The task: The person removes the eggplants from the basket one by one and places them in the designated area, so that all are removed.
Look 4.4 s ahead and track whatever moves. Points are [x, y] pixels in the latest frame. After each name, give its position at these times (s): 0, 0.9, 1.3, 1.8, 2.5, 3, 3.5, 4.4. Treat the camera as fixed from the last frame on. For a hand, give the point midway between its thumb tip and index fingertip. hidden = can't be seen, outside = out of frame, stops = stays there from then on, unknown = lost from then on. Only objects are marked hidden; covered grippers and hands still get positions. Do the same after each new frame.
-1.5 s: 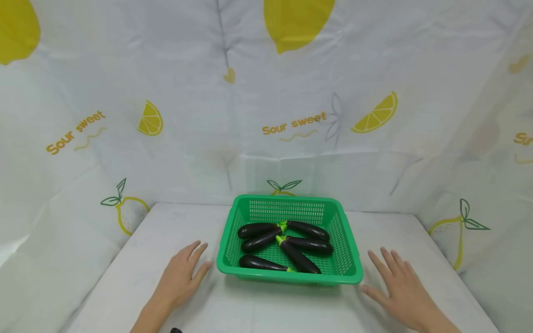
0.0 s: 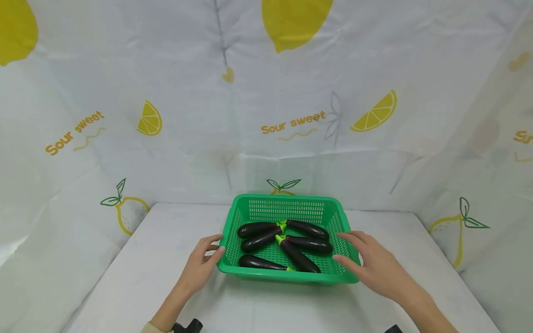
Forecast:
dark purple eggplant: [299, 256] [299, 256] [299, 256] [299, 256] [296, 254] [293, 255] [294, 253] [303, 243]
right hand: [343, 247] [316, 247] [308, 247] [304, 252] [299, 260] [299, 260] [302, 254] [314, 244]

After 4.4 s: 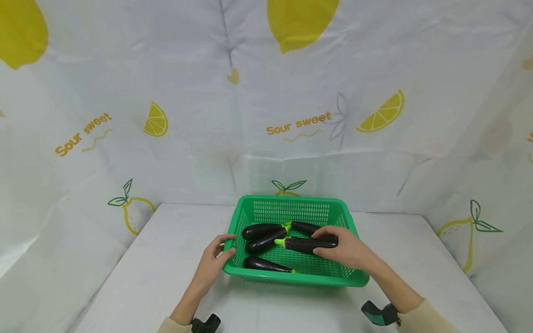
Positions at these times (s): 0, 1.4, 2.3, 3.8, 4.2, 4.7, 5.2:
dark purple eggplant: [308, 245] [354, 225] [382, 223] [378, 245] [372, 248] stops
right hand: [319, 246] [366, 225] [396, 222] [387, 244] [380, 246] stops

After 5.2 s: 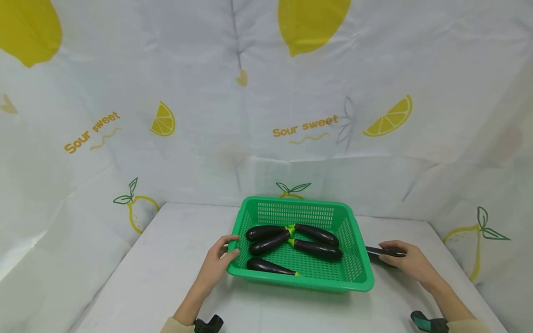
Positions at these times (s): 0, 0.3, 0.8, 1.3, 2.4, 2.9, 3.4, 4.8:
right hand: [388, 252] [388, 249] [387, 238] [377, 230] [337, 244] [327, 250] [323, 254] [326, 244]

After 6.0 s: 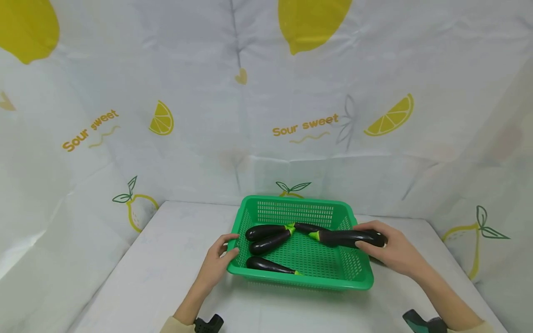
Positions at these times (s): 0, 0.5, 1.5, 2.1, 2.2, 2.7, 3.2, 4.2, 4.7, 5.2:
dark purple eggplant: [348, 239] [368, 238] [401, 248] [405, 257] [404, 260] [391, 263] [381, 264] stops
right hand: [363, 237] [386, 238] [418, 250] [423, 256] [421, 258] [402, 261] [388, 265] [388, 253] [378, 237] [359, 223]

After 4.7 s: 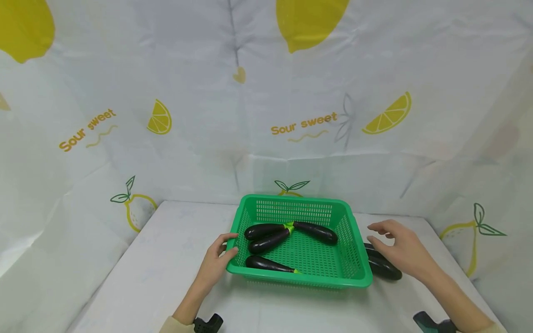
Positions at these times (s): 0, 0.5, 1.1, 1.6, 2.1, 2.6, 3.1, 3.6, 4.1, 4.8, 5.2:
dark purple eggplant: [316, 230] [316, 230] [316, 230] [316, 230] [316, 230] [315, 230] [313, 221] [316, 212] [326, 210] [363, 220] [378, 226]
right hand: [377, 235] [358, 221] [333, 209] [319, 209] [314, 219] [317, 229] [317, 220] [322, 210] [335, 207] [371, 218] [389, 225]

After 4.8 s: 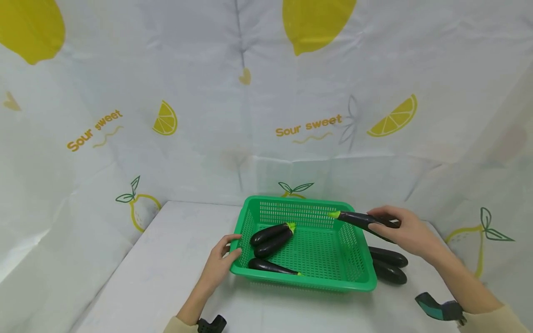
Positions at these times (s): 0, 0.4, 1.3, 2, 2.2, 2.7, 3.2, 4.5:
dark purple eggplant: [367, 223] [383, 229] [404, 258] [397, 275] [394, 276] [387, 283] [389, 292] [391, 294]
right hand: [376, 221] [393, 228] [418, 256] [403, 272] [399, 275] [389, 283] [391, 279] [368, 256]

